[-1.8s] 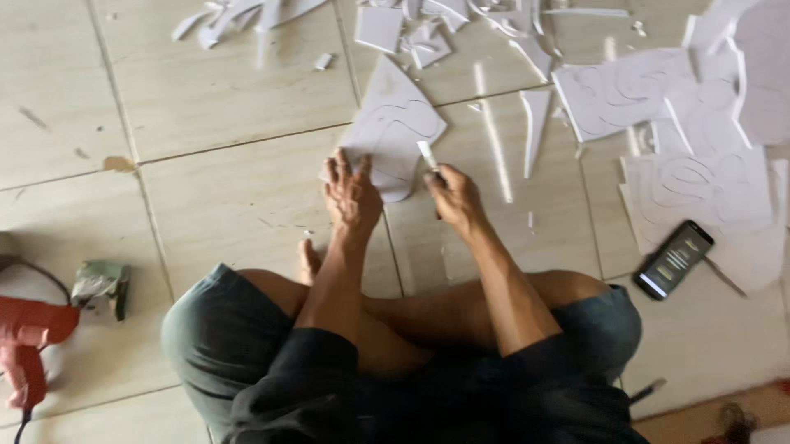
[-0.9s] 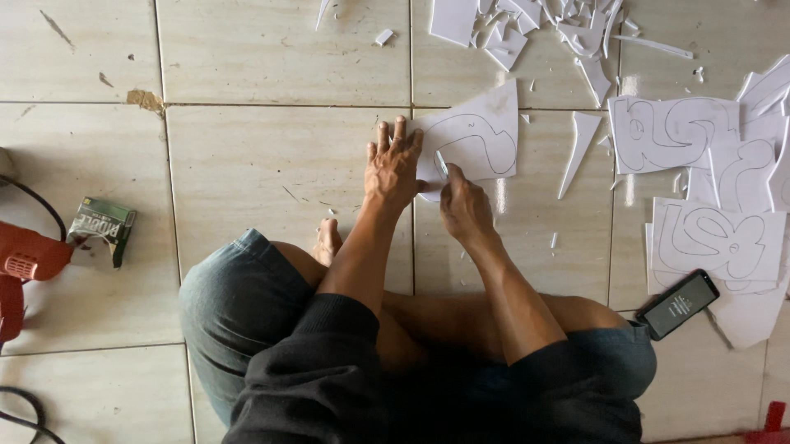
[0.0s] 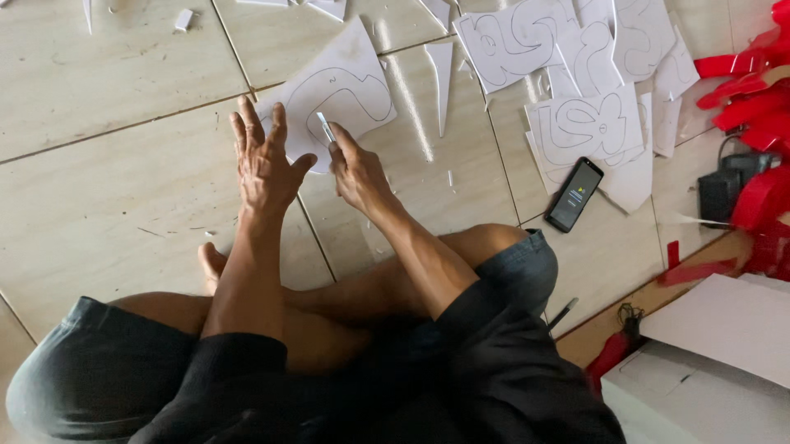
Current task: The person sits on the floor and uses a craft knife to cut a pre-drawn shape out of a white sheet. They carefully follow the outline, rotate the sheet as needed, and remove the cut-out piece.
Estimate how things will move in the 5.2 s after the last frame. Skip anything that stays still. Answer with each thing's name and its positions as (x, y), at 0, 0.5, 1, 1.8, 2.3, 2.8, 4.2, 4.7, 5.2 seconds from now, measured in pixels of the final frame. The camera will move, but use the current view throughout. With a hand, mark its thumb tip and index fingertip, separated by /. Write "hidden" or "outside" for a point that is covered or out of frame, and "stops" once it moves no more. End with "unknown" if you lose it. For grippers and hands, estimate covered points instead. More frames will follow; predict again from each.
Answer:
white foam sheet with a drawn curved letter: (331, 94) (331, 94) (317, 89) (316, 91) (314, 91) (314, 94) (321, 96) stops
craft knife: (330, 133) (305, 132) (307, 134) (304, 130) (295, 132) (289, 134) (318, 144) (321, 149) (325, 155)
left hand: (314, 157)/(277, 104) (299, 178)/(264, 121) (292, 165)/(261, 120) (293, 167)/(262, 122) (298, 167)/(262, 124) stops
right hand: (336, 150)/(326, 128) (307, 147)/(299, 129) (310, 147)/(304, 132) (305, 144)/(300, 130) (293, 140)/(292, 159) (290, 143)/(288, 162) (328, 152)/(322, 153) (333, 159)/(327, 156) (343, 163)/(334, 160)

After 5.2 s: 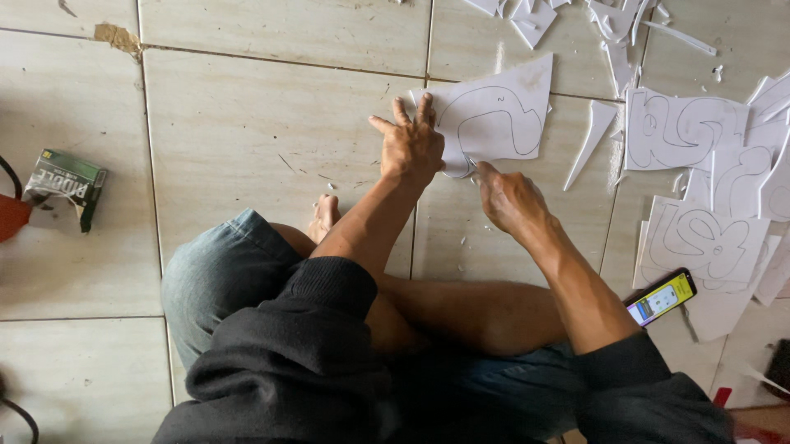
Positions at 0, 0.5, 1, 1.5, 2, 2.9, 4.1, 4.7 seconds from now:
white foam sheet with a drawn curved letter: (490, 116) (491, 116) (491, 115) (491, 113) (491, 114) (495, 120) (477, 103) (473, 104)
craft knife: (473, 168) (481, 175) (493, 176) (470, 141) (465, 141) (474, 166) (511, 127) (501, 125)
left hand: (439, 170)/(429, 120) (441, 167)/(429, 118) (442, 167)/(430, 116) (439, 167)/(428, 115) (435, 164)/(428, 117) (439, 169)/(432, 119) (457, 163)/(470, 116) (454, 161)/(468, 114)
right hand: (489, 183)/(477, 175) (497, 193)/(486, 185) (500, 196)/(491, 186) (469, 152)/(459, 156) (465, 149)/(454, 163) (485, 184)/(478, 179) (509, 146)/(507, 129) (502, 149)/(499, 134)

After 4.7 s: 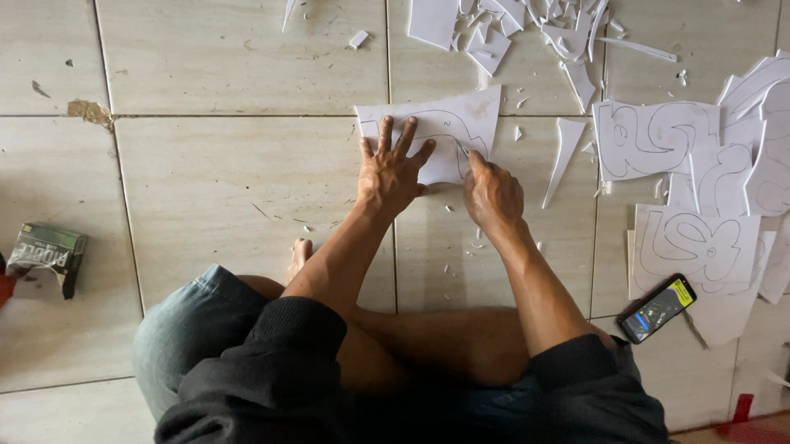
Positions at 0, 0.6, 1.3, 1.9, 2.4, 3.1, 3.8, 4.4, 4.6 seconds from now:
craft knife: (467, 152) (466, 152) (461, 162) (461, 170) (464, 186) (462, 154) (460, 151) (476, 206) (493, 203)
left hand: (423, 192)/(432, 146) (428, 187)/(431, 145) (430, 185)/(429, 142) (429, 186)/(428, 143) (430, 185)/(428, 143) (428, 184)/(425, 141) (429, 184)/(426, 142) (433, 181)/(428, 136) (429, 165)/(420, 114)
right hand: (470, 175)/(467, 161) (473, 175)/(470, 165) (467, 179)/(464, 176) (462, 185)/(458, 186) (468, 205)/(466, 200) (464, 171)/(462, 155) (467, 173)/(465, 165) (486, 222)/(482, 221) (495, 216)/(484, 218)

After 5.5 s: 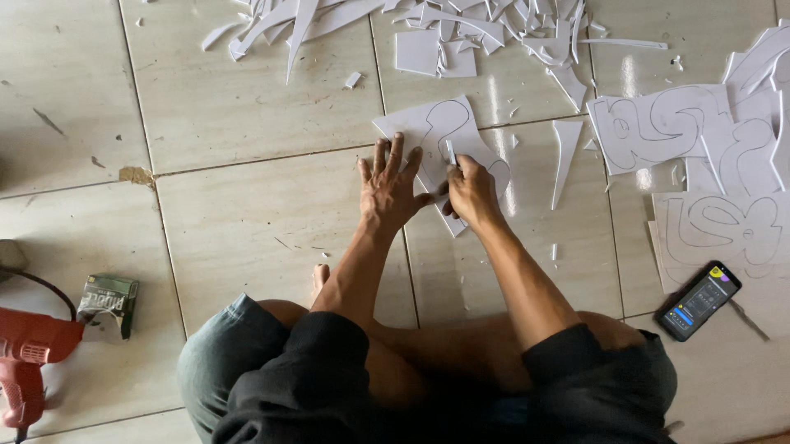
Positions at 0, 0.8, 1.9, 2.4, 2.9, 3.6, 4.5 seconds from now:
craft knife: (453, 157) (443, 155) (445, 163) (451, 171) (454, 176) (462, 184) (475, 192)
right hand: (453, 168)/(445, 170) (441, 165)/(439, 182) (451, 175)/(451, 180) (458, 184)/(458, 188) (466, 191)/(463, 193) (479, 195)/(478, 201) (504, 204)/(495, 204)

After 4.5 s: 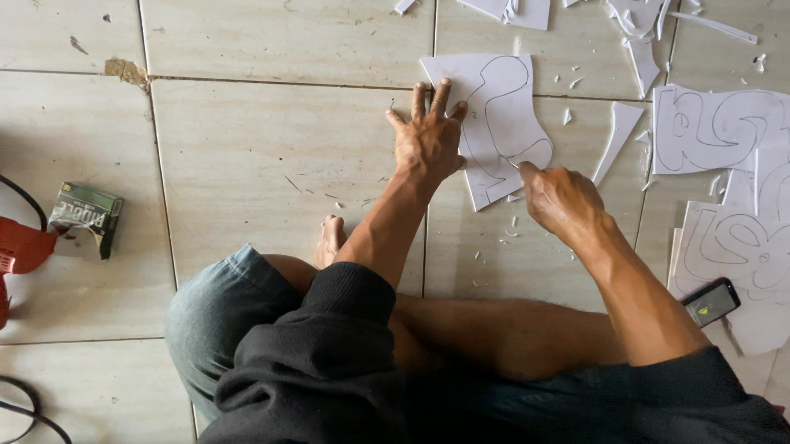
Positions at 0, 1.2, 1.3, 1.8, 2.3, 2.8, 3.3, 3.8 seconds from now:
craft knife: (516, 165) (490, 120) (488, 119) (491, 123) (496, 136) (504, 157) (514, 165) (543, 118)
right hand: (545, 183)/(536, 182) (489, 128)/(478, 150) (489, 130)/(477, 148) (488, 131)/(484, 155) (501, 151)/(503, 157) (520, 173)/(512, 173) (537, 187)/(531, 189) (515, 140)/(544, 112)

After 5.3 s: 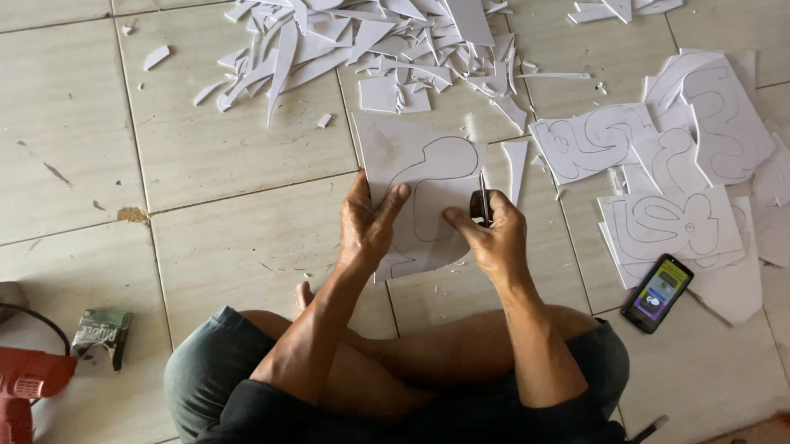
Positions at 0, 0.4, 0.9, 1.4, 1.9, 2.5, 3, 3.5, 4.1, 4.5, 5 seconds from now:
white foam sheet with a drawn curved letter: (413, 187) (424, 206) (418, 179) (415, 177) (398, 173) (416, 211) (413, 223) (409, 206) (403, 208) (374, 168) (365, 155)
craft knife: (484, 201) (487, 211) (486, 194) (513, 180) (487, 182) (458, 192) (434, 201) (429, 231) (416, 270) (479, 215) (435, 201)
rounded white foam cut-out piece: hidden hidden (450, 214) (458, 208) (470, 195) (474, 116) stops
left hand: (411, 186)/(397, 179) (405, 175)/(399, 174) (403, 174)/(400, 167) (399, 174)/(395, 166) (372, 162)/(376, 159) (418, 172)/(402, 149) (417, 181)/(408, 159) (405, 177)/(394, 141) (394, 177)/(377, 117) (351, 143)/(303, 108) (379, 238)/(385, 201)
right hand: (446, 209)/(468, 208) (468, 216)/(481, 225) (460, 206)/(476, 211) (475, 200)/(486, 192) (472, 192)/(458, 192) (465, 201)/(454, 186) (441, 210)/(425, 212) (440, 238)/(423, 229) (427, 268)/(410, 279) (457, 222)/(452, 210) (436, 208)/(430, 207)

